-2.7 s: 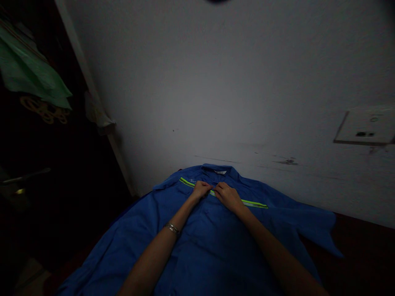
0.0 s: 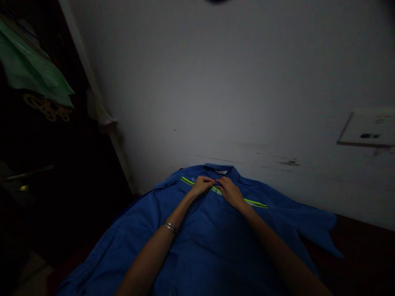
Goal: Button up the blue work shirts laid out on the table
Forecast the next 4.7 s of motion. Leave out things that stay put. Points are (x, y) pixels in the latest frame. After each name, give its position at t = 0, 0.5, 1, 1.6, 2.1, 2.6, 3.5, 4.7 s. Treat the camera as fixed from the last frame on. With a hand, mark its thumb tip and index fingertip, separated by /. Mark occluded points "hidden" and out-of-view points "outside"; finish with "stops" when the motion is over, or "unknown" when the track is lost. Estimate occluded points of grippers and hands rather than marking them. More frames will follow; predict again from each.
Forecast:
blue work shirt with neon stripe: (207, 230) (207, 230) (207, 230) (207, 231) (207, 231) (208, 232) (207, 242) (196, 235)
left hand: (214, 183)/(216, 184) (211, 186)/(214, 185) (213, 185)/(215, 187) (212, 185)/(214, 186) (213, 185)/(216, 185) (212, 189)/(217, 187) (208, 211)/(209, 206) (183, 193)/(184, 197)
right hand: (218, 186)/(215, 182) (219, 186)/(217, 185) (219, 187)/(216, 185) (217, 187)/(215, 185) (219, 187)/(216, 185) (226, 186)/(222, 186) (219, 191)/(210, 184) (192, 191)/(190, 191)

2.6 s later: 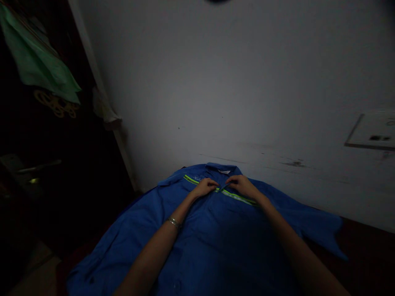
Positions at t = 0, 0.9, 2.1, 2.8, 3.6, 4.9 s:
blue work shirt with neon stripe: (210, 229) (209, 240) (199, 232) stops
left hand: (215, 188)/(220, 186) (210, 209)/(211, 205) (186, 191)/(187, 195) (189, 189)/(188, 193) (188, 185)/(188, 190) (187, 183)/(186, 188)
right hand: (229, 185)/(225, 185) (223, 189)/(214, 182) (195, 189)/(192, 189) (194, 192)/(191, 191) (193, 188)/(192, 187) (193, 188)/(191, 188)

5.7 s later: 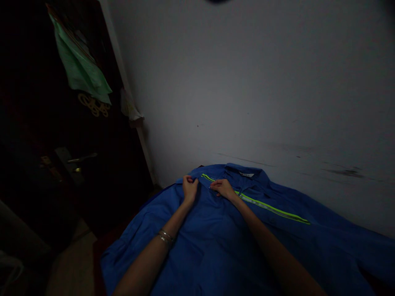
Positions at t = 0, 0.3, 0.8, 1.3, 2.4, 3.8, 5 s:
left hand: (198, 179)/(196, 177) (206, 188)/(209, 186) (208, 187)/(209, 192) (207, 189)/(209, 192) (208, 186)/(210, 186) (207, 189)/(209, 189) (204, 185)/(213, 181)

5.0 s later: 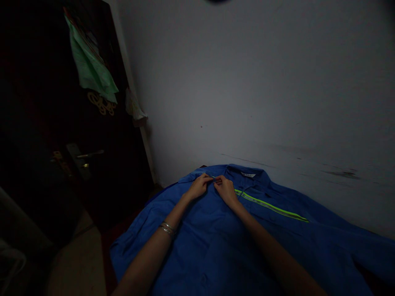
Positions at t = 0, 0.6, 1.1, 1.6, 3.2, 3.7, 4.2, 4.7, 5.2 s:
blue work shirt with neon stripe: (220, 234) (220, 235) (220, 234) (221, 235) (220, 236) (223, 232) (230, 241) (232, 242) (231, 236)
left hand: (207, 183)/(216, 180) (205, 183)/(214, 180) (211, 185)/(215, 183) (211, 185)/(214, 184) (211, 186)/(213, 186) (207, 192)/(210, 190) (210, 192)/(211, 192) (245, 210)/(238, 213) (249, 202)/(249, 210)
right hand: (215, 183)/(215, 180) (214, 183)/(213, 185) (214, 185)/(216, 184) (214, 185)/(216, 183) (220, 183)/(218, 180) (234, 163)/(229, 161) (278, 207)/(272, 208) (276, 220)/(271, 215) (276, 220)/(271, 215)

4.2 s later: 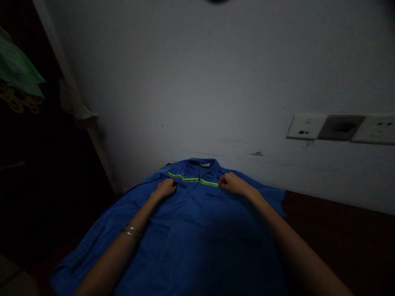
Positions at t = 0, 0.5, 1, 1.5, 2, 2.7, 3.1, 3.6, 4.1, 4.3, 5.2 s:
left hand: (174, 187)/(174, 186) (200, 193)/(196, 198) (205, 187)/(205, 193) (214, 186)/(212, 193) (221, 188)/(221, 191) (218, 190)/(217, 192) (218, 191)/(215, 192) (217, 191)/(214, 191) (218, 189)/(216, 191) (216, 187)/(216, 188) (217, 190)/(222, 182)
right hand: (222, 185)/(219, 187) (222, 195)/(220, 192) (222, 195)/(220, 193) (222, 192)/(221, 189) (223, 189)/(222, 188) (223, 190)/(221, 189) (223, 191)/(221, 188) (224, 192)/(223, 187) (222, 189)/(222, 187) (223, 189)/(220, 186) (222, 185)/(220, 184)

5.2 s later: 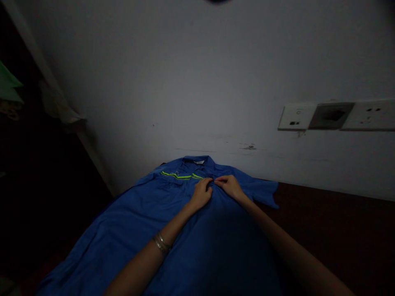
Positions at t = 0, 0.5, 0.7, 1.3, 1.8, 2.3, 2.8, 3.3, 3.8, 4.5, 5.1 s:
left hand: (211, 188)/(215, 180) (213, 187)/(215, 185) (213, 187)/(215, 186) (212, 188)/(215, 188) (212, 188)/(214, 189) (212, 188)/(214, 189) (217, 196)/(217, 197) (189, 187)/(189, 185) (186, 193)/(186, 190) (185, 192)/(186, 193) (180, 185)/(183, 190)
right hand: (215, 182)/(214, 181) (216, 182)/(214, 182) (216, 183)/(214, 183) (215, 184)/(214, 183) (215, 184)/(212, 183) (216, 183)/(214, 183) (222, 178)/(220, 179) (219, 176)/(218, 173) (198, 194)/(195, 195) (189, 195)/(187, 195) (190, 191)/(188, 192)

